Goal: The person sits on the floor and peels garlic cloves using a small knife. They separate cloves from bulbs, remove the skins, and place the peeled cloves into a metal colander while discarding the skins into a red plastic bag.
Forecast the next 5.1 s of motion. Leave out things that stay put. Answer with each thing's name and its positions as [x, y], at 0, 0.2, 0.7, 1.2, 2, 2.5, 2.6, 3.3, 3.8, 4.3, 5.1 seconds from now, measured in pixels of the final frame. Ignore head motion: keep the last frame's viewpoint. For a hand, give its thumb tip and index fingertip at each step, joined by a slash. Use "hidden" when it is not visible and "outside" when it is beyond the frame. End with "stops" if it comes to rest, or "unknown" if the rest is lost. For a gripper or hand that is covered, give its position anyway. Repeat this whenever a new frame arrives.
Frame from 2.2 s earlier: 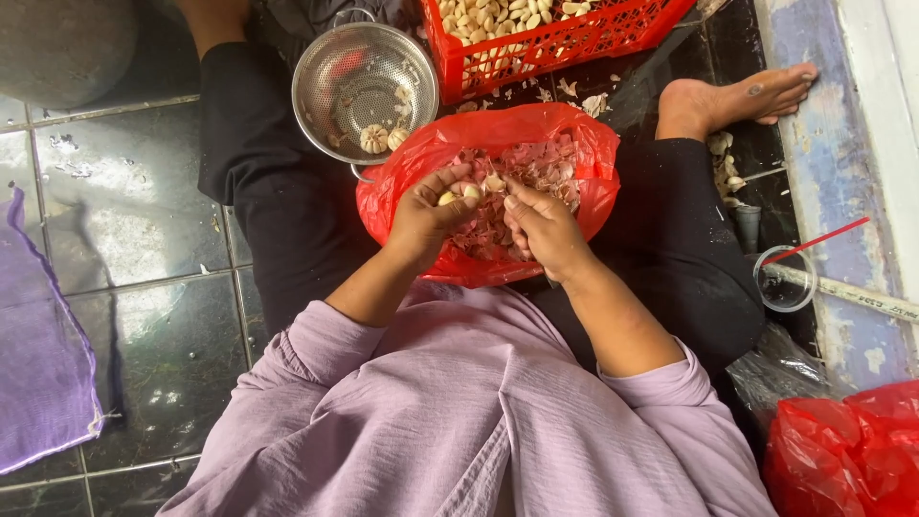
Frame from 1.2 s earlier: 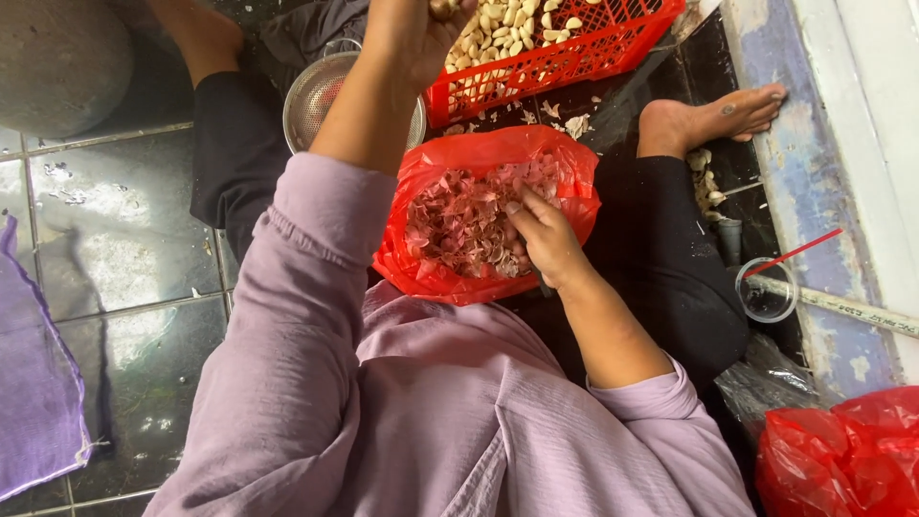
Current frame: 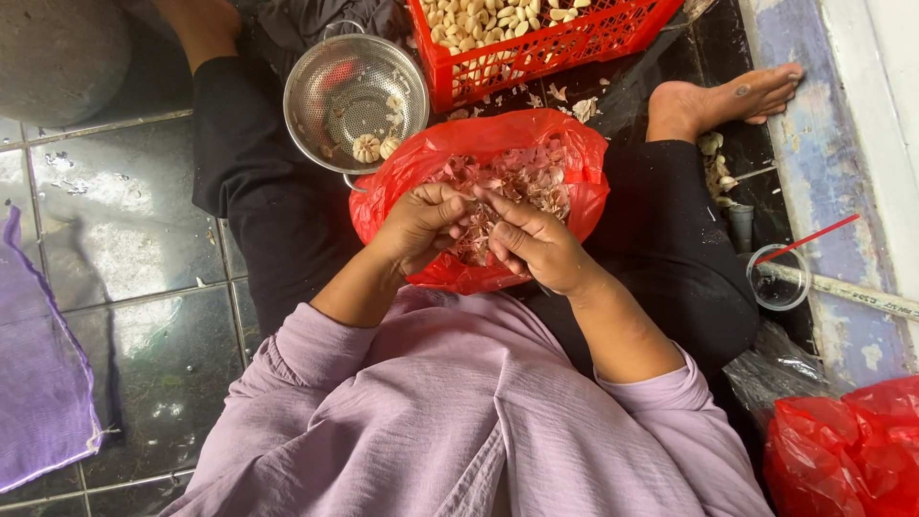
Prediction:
small knife with dark green handle: [505, 238] [501, 242] [483, 229] [480, 214] [477, 212] [497, 212] [502, 219] [503, 240] [498, 231] [513, 234] [511, 227]
left hand: [464, 201]/[468, 202] [462, 198]/[460, 207] [461, 197]/[452, 204] [470, 200]/[461, 199] [464, 199]/[474, 190] [458, 195]/[465, 181] [457, 193]/[464, 181] [463, 196]/[469, 186] stops
right hand: [499, 227]/[483, 191] [494, 231]/[478, 196] [483, 232]/[471, 202] [485, 227]/[474, 194] [487, 222]/[473, 194] [495, 212]/[487, 183] [494, 214]/[485, 178] [492, 215]/[480, 187] [491, 221]/[479, 193] [505, 205]/[494, 178] [507, 205]/[497, 175]

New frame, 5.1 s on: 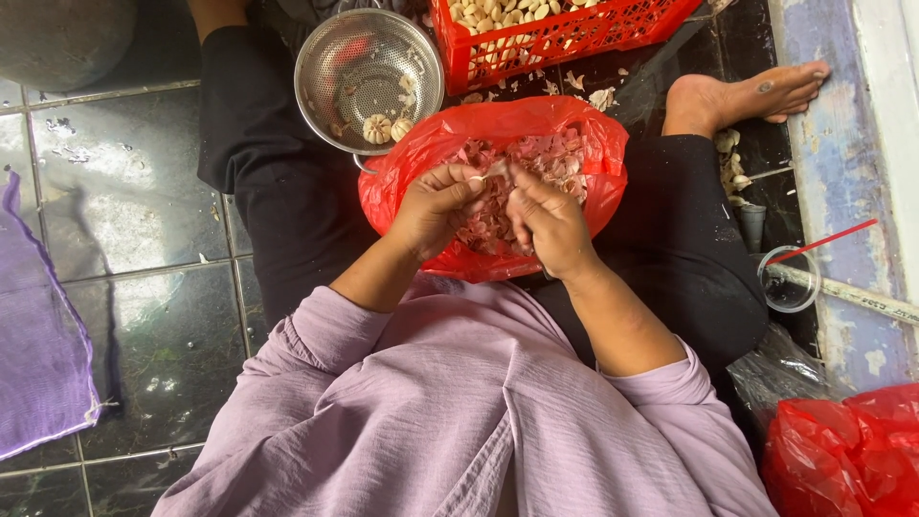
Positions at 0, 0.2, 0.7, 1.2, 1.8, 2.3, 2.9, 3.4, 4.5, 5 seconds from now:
small knife with dark green handle: [524, 215] [530, 222] [508, 232] [501, 201] [532, 206] [559, 192] [530, 209] [521, 208] [513, 201] [525, 221]
handful of garlic cloves: [475, 181] [477, 181] [486, 180] [482, 175] [473, 179] [486, 176] [502, 173] [491, 175] stops
left hand: [478, 183]/[478, 176] [484, 182]/[478, 171] [494, 187]/[485, 181] [487, 173]/[486, 167] [476, 181]/[478, 159] [524, 74]/[520, 77] [508, 176]/[515, 159] [488, 169]/[491, 173] [497, 171]/[494, 174] [489, 180]/[486, 171]
right hand: [522, 192]/[513, 161] [518, 193]/[509, 157] [504, 199]/[491, 173] [501, 200]/[495, 174] [531, 177]/[523, 156] [564, 164]/[551, 138] [526, 181]/[517, 149] [517, 207]/[505, 174] [511, 199]/[503, 170] [513, 199]/[505, 163]

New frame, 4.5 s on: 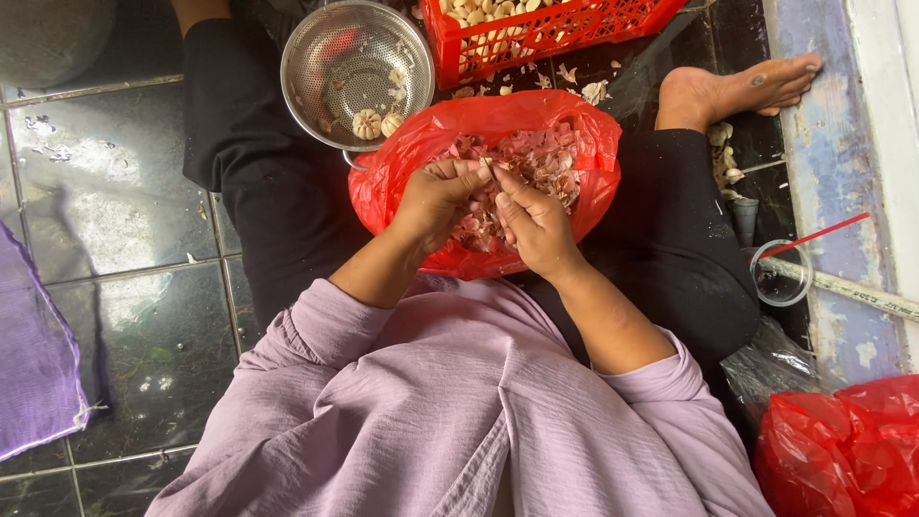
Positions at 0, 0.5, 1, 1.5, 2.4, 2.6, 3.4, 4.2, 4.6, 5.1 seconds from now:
small knife with dark green handle: [505, 198] [518, 219] [513, 216] [514, 219] [518, 212] [516, 212] [512, 186] [503, 196] [509, 207] [517, 200]
left hand: [489, 168]/[486, 171] [481, 178]/[478, 169] [479, 168]/[479, 163] [478, 165]/[477, 159] [492, 173]/[490, 166] [490, 174]/[489, 168] outside [514, 88]/[508, 98] outside [561, 77]/[543, 70]
right hand: [504, 196]/[495, 167] [506, 197]/[497, 160] [509, 190]/[502, 161] [505, 194]/[496, 162] [510, 194]/[501, 156] [507, 195]/[499, 160] [512, 185]/[516, 154] [499, 196]/[488, 183] [499, 202]/[493, 185] [517, 200]/[507, 185]

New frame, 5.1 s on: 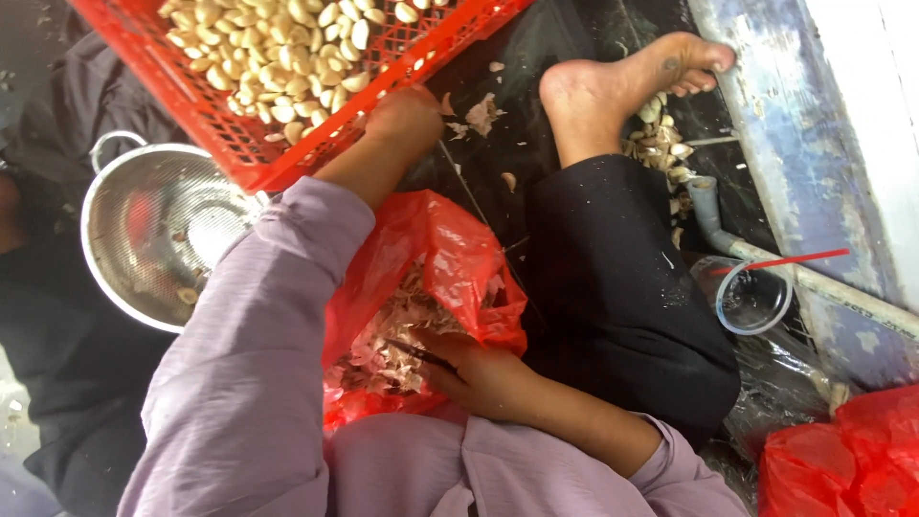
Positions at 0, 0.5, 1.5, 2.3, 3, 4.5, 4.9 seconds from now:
small knife with dark green handle: [427, 358] [432, 350] [431, 358] [439, 409] [428, 410] [421, 390] [472, 397]
pale garlic clove: hidden hidden [526, 145] [381, 376] [385, 387] [385, 371] [391, 381]
left hand: [440, 105]/[418, 95] [427, 129]/[422, 131] [516, 151]/[515, 140] [395, 384]/[392, 378] [398, 400]/[396, 384] [391, 380]/[397, 346] [413, 401]/[391, 357]
right hand: [423, 371]/[411, 332] [429, 363]/[417, 329] [427, 376]/[417, 347] [436, 417]/[405, 376] [433, 411]/[402, 377] [420, 393]/[399, 365] [441, 375]/[420, 333]

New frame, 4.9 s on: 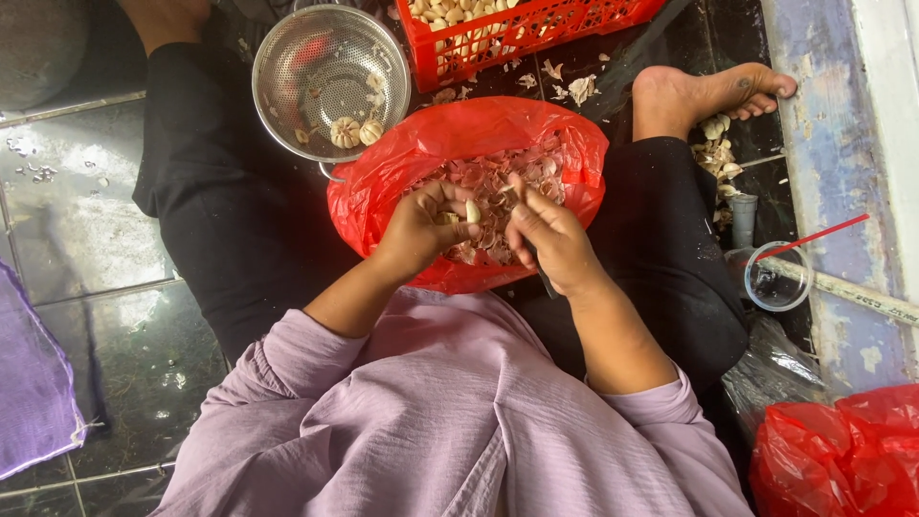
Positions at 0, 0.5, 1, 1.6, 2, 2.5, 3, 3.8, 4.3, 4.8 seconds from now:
small knife with dark green handle: [533, 247] [504, 244] [501, 237] [527, 242] [520, 244] [529, 220] [515, 210] [502, 226] [497, 225] [482, 236]
pale garlic clove: [471, 211] [470, 226] [470, 206] [469, 179] hidden hidden hidden hidden hidden hidden
small garlic clove: hidden hidden hidden hidden hidden [472, 185] [486, 217] [479, 201] [468, 202] [467, 209]
left hand: [485, 230]/[476, 196] [473, 239]/[472, 224] [465, 208]/[468, 201] [483, 191]/[474, 172] outside [469, 184]/[476, 158] [480, 224]/[490, 209] [480, 208]/[478, 211] [474, 206]/[467, 196] [466, 211]/[461, 204]
right hand: [519, 211]/[509, 179] [498, 242]/[480, 216] [492, 227]/[483, 200] [512, 210]/[507, 183] [513, 207]/[521, 165] [507, 220]/[501, 212] [492, 221]/[494, 219] [486, 223]/[481, 240] [491, 215]/[480, 245] [483, 238]/[473, 207]

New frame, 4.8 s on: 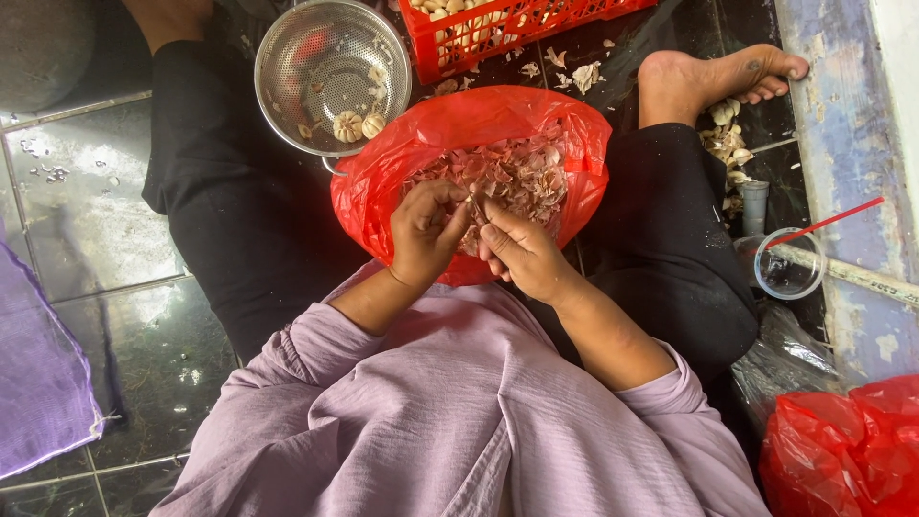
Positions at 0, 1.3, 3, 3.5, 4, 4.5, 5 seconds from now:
small knife with dark green handle: [485, 225] [493, 233] [530, 214] [535, 241] [493, 210] [519, 212] [507, 227]
piece of garlic bulb: hidden hidden hidden [500, 181] [482, 215] [462, 208] [468, 197]
left hand: [469, 201]/[463, 194] [463, 190]/[458, 184] outside [494, 184]/[505, 163] [481, 226]/[484, 208] [460, 202]/[467, 192] [467, 199]/[465, 189]
right hand: [486, 227]/[475, 196] [487, 218]/[474, 189] [511, 205]/[522, 154] [504, 198]/[510, 183] [491, 228]/[496, 211] [496, 208]/[494, 205] [499, 206]/[481, 222]

